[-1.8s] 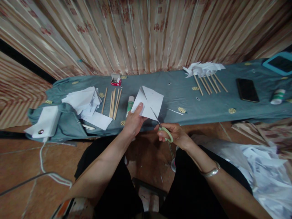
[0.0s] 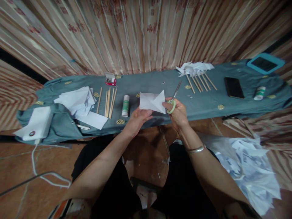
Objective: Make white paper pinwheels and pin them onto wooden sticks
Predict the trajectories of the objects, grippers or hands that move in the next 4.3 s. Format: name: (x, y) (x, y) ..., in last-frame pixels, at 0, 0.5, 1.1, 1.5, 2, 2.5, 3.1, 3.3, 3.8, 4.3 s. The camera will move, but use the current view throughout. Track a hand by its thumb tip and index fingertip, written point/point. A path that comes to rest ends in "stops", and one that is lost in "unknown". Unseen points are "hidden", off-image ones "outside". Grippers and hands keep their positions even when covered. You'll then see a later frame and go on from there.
white paper square: (152, 102) (137, 95) (139, 96) (140, 96) (141, 96) (139, 97) (141, 98) stops
green-handled scissors: (173, 100) (159, 108) (150, 122) (150, 121) stops
left hand: (152, 110)/(152, 108) (145, 102)/(139, 95) (143, 104)/(138, 96) (143, 105)/(139, 97) (144, 106)/(139, 101) (143, 105)/(139, 104) (145, 106)/(141, 105) (144, 106)/(141, 103) (145, 107)/(142, 105) (146, 107)/(142, 102)
right hand: (162, 102)/(166, 101) (153, 107)/(151, 111) (146, 127)/(146, 128) (147, 126)/(147, 128) (146, 126)/(146, 127) (145, 130)/(146, 127) (145, 128)/(146, 126) stops

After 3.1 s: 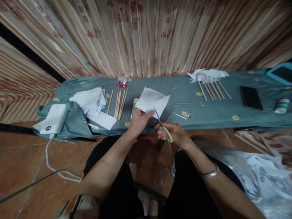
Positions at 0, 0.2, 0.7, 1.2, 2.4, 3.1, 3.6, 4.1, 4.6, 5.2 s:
white paper square: (153, 102) (152, 102) (152, 102) (153, 103) (142, 101) (137, 105) (138, 94) (154, 103) (157, 105) (157, 104)
green-handled scissors: (162, 127) (162, 126) (162, 125) (162, 125) (192, 109) (187, 102) stops
left hand: (156, 111)/(152, 109) (156, 110)/(152, 107) (157, 111)/(153, 109) (158, 111)/(154, 107) (148, 107)/(142, 100) (141, 113)/(137, 109) (142, 102)/(139, 97) (157, 111)/(153, 107) (162, 112)/(159, 111) (161, 112)/(157, 111)
right hand: (156, 133)/(155, 131) (156, 134)/(156, 130) (156, 132)/(155, 130) (155, 132)/(156, 131) (190, 114)/(195, 111) (191, 105)/(190, 106) (158, 107)/(157, 108) (184, 107)/(183, 101) (167, 119)/(160, 111) (166, 116)/(161, 111)

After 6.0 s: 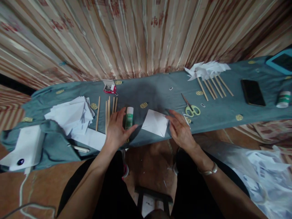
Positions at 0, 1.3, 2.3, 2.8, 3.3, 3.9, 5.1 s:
white paper square: (156, 123) (156, 123) (156, 123) (156, 123) (156, 123) (157, 121) (150, 122)
green and white glue stick: (129, 119) (163, 114) (171, 111) (172, 113) (177, 112) (175, 112) (163, 115)
white glue stick cap: hidden (149, 122) (134, 115) (139, 114) stops
left hand: (137, 124)/(127, 108) (153, 126)/(151, 119) (137, 117)/(138, 109) (141, 117)/(139, 111) (135, 112)/(135, 107) (160, 142)/(162, 128) (160, 143)/(160, 129)
right hand: (172, 123)/(165, 117) (156, 118)/(154, 117) (166, 111)/(165, 112) (170, 114)/(167, 114) (174, 112)/(171, 112) (167, 114)/(168, 117) (154, 123)/(157, 120)

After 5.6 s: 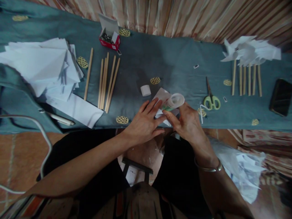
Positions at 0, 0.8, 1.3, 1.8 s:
green and white glue stick: (171, 104) (179, 102) (183, 98) (178, 95)
right hand: (164, 112)/(166, 104) (168, 110)/(171, 107) (170, 106)/(173, 104) (167, 104)/(169, 96)

